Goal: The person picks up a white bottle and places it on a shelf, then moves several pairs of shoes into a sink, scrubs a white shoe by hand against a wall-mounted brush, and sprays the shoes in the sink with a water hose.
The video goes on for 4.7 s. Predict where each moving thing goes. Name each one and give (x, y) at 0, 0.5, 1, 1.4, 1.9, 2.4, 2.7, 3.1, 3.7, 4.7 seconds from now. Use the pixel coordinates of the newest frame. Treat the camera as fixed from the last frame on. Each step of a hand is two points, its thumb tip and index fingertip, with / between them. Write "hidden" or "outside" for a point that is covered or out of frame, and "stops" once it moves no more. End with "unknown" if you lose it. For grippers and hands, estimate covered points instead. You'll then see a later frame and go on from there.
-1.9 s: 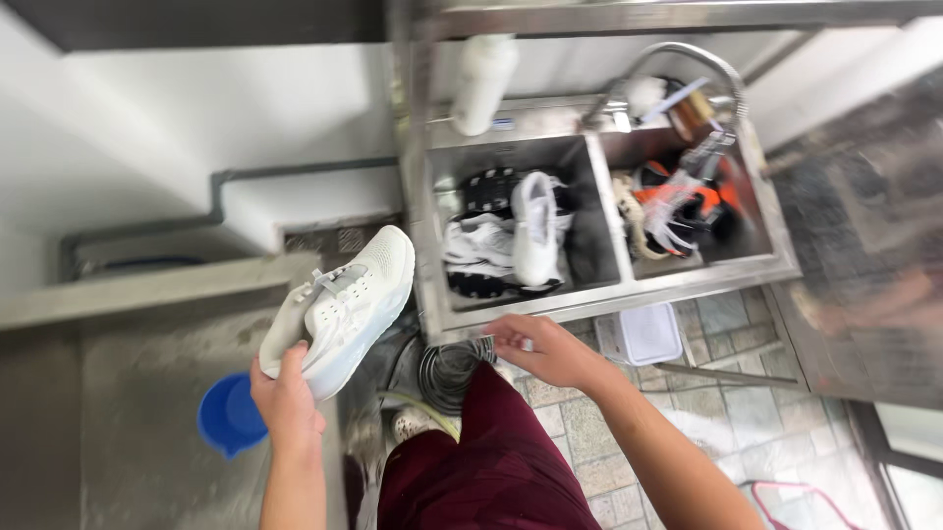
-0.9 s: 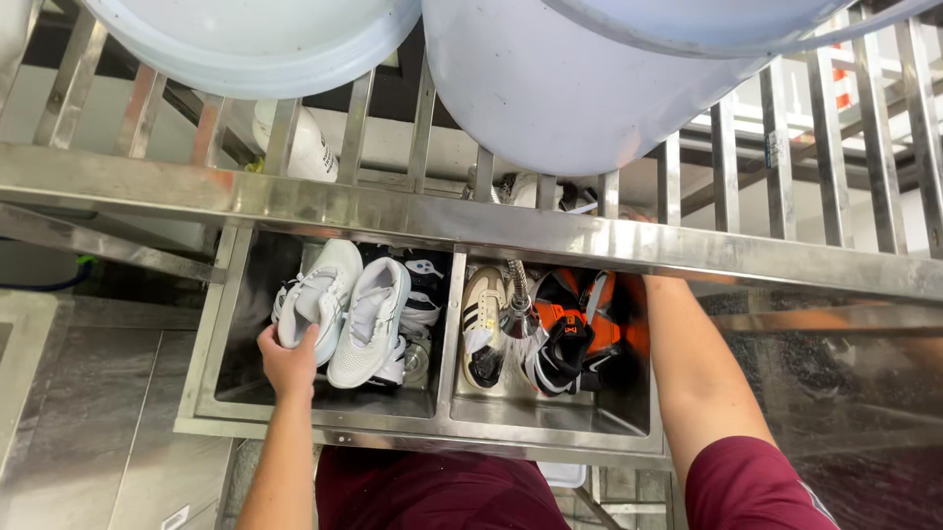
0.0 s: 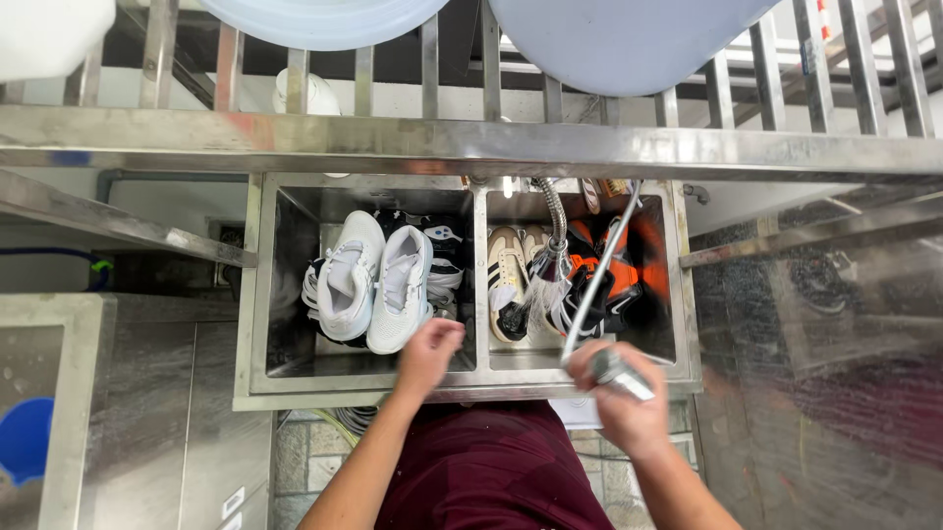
white sneaker with pale blue sole: (351, 275) (351, 275) (343, 270) (347, 272) (363, 254) (357, 253) (356, 249) (358, 260) stops
chrome spray nozzle with hose: (619, 374) (425, 362) (399, 283) (368, 292) (373, 272) (369, 276) (367, 277) (377, 282) (383, 300) (390, 305)
left hand: (453, 329)/(455, 326) (460, 293)/(470, 302) (352, 300)/(338, 283) (343, 303)/(315, 277) (342, 288)/(334, 264) (352, 284)/(349, 247) (360, 284)/(344, 251) (355, 287)/(333, 258) (353, 295)/(331, 259) (354, 294)/(337, 261)
right hand: (596, 395)/(588, 377) (392, 390)/(392, 364) (388, 293)/(401, 287) (364, 309)/(385, 303) (362, 290)/(385, 283) (359, 290)/(380, 290) (358, 291)/(379, 292) (368, 294)/(387, 294) (375, 313)/(391, 308) (382, 319)/(398, 311)

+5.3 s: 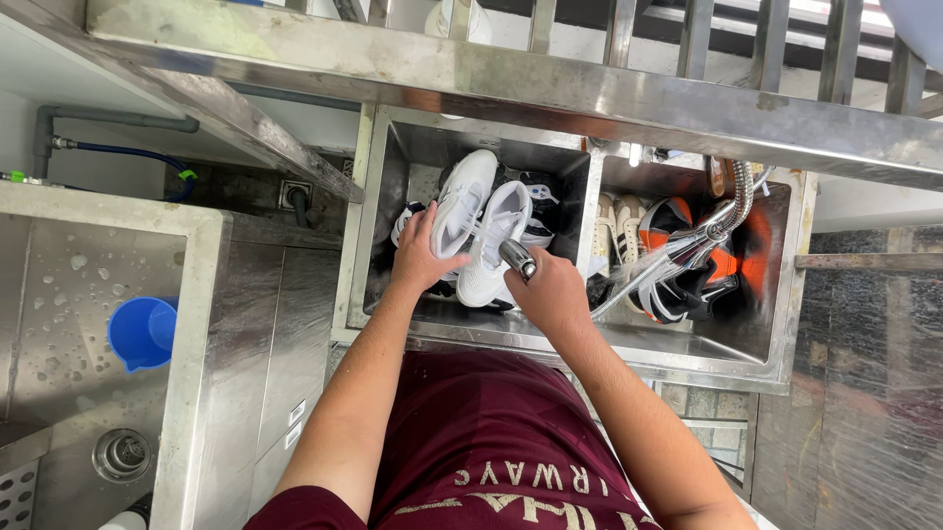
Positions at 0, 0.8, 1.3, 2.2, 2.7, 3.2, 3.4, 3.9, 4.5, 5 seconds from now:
white sneaker with pale blue sole: (463, 203) (458, 200) (457, 200) (435, 202) (437, 192) (438, 210) stops
white sneaker with pale blue sole: (492, 243) (492, 243) (492, 243) (492, 243) (492, 243) (503, 233) (505, 226) (495, 217) stops
chrome spray nozzle with hose: (519, 259) (529, 261) (536, 260) (541, 262) (546, 267) (551, 274) (567, 278) (573, 270) (584, 255) (578, 262)
left hand: (463, 261)/(432, 203) (447, 262)/(424, 199) (444, 252)/(425, 199) (427, 250)/(401, 211) (441, 246)/(434, 218) (501, 282)/(469, 234) (490, 278)/(466, 229) (475, 273)/(452, 219) (472, 271)/(446, 216) (469, 271)/(445, 216)
right hand: (512, 271)/(524, 267) (520, 275)/(536, 273) (525, 272)/(539, 274) (532, 277)/(549, 281) (538, 279)/(555, 285) (541, 287)/(560, 288) (559, 291)/(574, 291) (565, 282)/(579, 287) (573, 262)/(585, 271) (569, 267)/(579, 274)

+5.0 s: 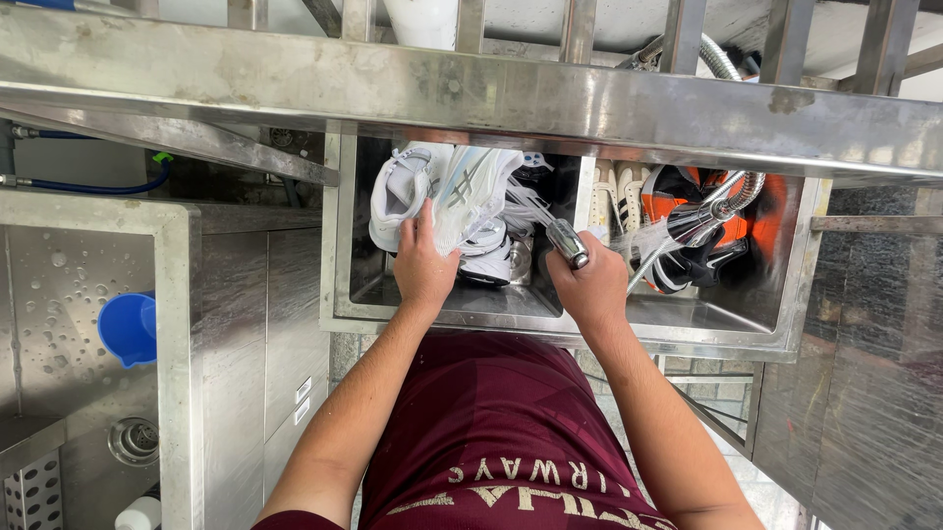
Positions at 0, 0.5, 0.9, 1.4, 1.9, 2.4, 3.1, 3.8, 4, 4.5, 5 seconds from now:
white sneaker with pale blue sole: (473, 194) (478, 200) (476, 219) (474, 226) (475, 221) (483, 226) (485, 211) (499, 241) (500, 248) (439, 244) (435, 244)
chrome spray nozzle with hose: (567, 244) (557, 249) (553, 252) (556, 242) (533, 256) (541, 217) (582, 224) (599, 240) (594, 242) (577, 233) (571, 239)
left hand: (456, 254)/(425, 199) (469, 258)/(432, 203) (475, 262)/(453, 231) (473, 273)/(437, 238) (473, 293)/(434, 233) (462, 295)/(435, 228) (505, 214)/(496, 176) (491, 184)/(491, 183) (494, 189)/(478, 170) (504, 216)/(501, 201) (519, 197)/(513, 180)
right hand: (557, 250)/(569, 257) (547, 261)/(557, 265) (544, 263)/(556, 267) (548, 255)/(561, 258) (526, 270)/(542, 272) (532, 232)/(550, 230) (572, 236)/(586, 240) (589, 250)/(600, 255) (585, 254)/(596, 256) (567, 239)/(573, 228) (562, 244)/(565, 233)

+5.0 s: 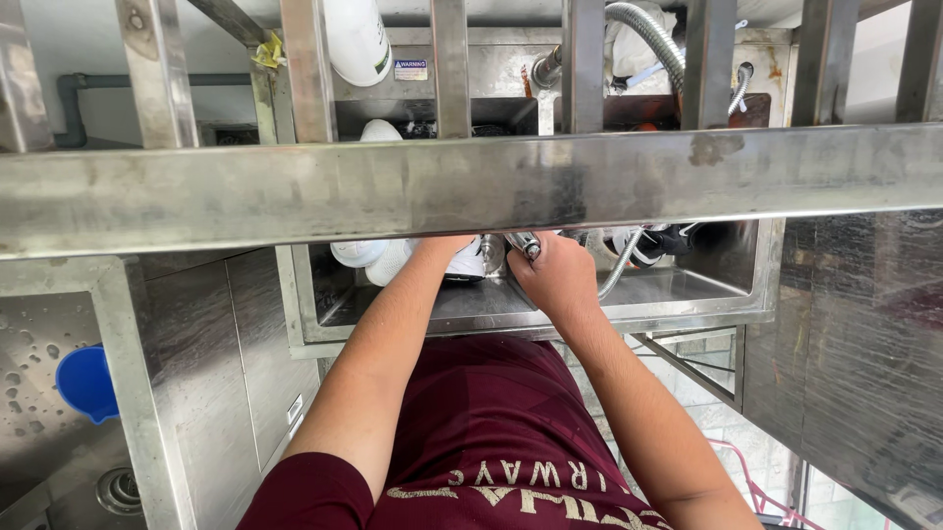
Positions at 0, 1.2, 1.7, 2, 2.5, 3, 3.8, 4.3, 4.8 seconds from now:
white sneaker with pale blue sole: (392, 261) (377, 268) (443, 233) (443, 233) (443, 233) (443, 233) (443, 233) (438, 221) (428, 228)
chrome spray nozzle with hose: (525, 244) (532, 259) (520, 270) (517, 272) (517, 270) (517, 268) (518, 270) (520, 253) (519, 253)
flexible chrome faucet: (666, 56) (666, 56) (666, 56) (738, 194) (721, 199) (704, 186) (689, 181) stops
left hand: (475, 197)/(468, 178) (460, 195)/(450, 185) (608, 219)/(599, 195) (638, 233)/(661, 185) (666, 219)/(634, 200) (632, 220)/(642, 206) (641, 226)/(650, 186) (460, 218)/(452, 200) (432, 247)/(444, 227)
right hand: (516, 252)/(518, 238) (520, 264)/(526, 252) (509, 275)/(528, 267) (508, 281)/(525, 259) (519, 281)/(528, 282) (513, 284)/(532, 277) (511, 283)/(531, 275) (512, 266)/(531, 262) (510, 264)/(531, 264)

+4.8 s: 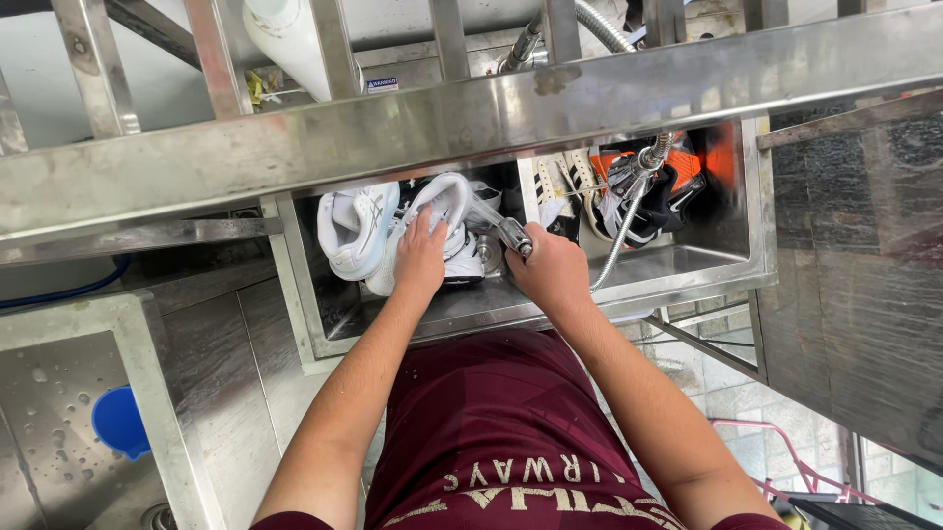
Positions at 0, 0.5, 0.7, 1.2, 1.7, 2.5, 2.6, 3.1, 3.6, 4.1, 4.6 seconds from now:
chrome spray nozzle with hose: (514, 237) (509, 246) (511, 250) (523, 252) stops
right hand: (507, 249)/(527, 247) (502, 261)/(523, 257) (508, 265)/(527, 263) stops

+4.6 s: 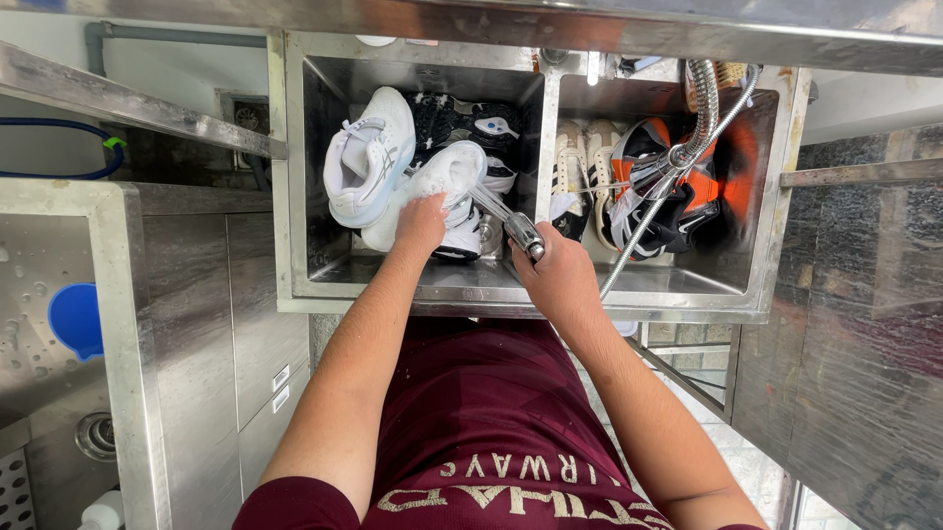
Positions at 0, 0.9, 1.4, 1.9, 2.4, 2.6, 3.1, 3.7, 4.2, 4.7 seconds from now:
white sneaker with pale blue sole: (427, 188) (426, 186) (422, 187) (426, 186) (456, 191) (450, 181) (445, 177) (420, 196) (421, 200) (417, 194)
chrome spray nozzle with hose: (526, 236) (530, 235) (529, 238) (549, 243) (586, 244) (582, 245) (547, 245) (541, 227) (527, 224) (523, 224)
left hand: (445, 213)/(444, 199) (436, 217)/(435, 183) (436, 212)/(435, 190) (451, 208)/(438, 178) (442, 142)/(446, 156) (423, 133)/(452, 148) (446, 142)/(423, 142) (454, 196)/(436, 159) (454, 195)/(446, 164) (444, 207)/(441, 171)
right hand: (512, 245)/(530, 249) (514, 246)/(529, 250) (513, 246)/(525, 249) (533, 255)/(550, 262) (566, 253)/(572, 249) (562, 253)/(565, 249) (532, 255)/(550, 263) (525, 236)/(542, 239) (511, 235)/(531, 241) (508, 236)/(530, 241)

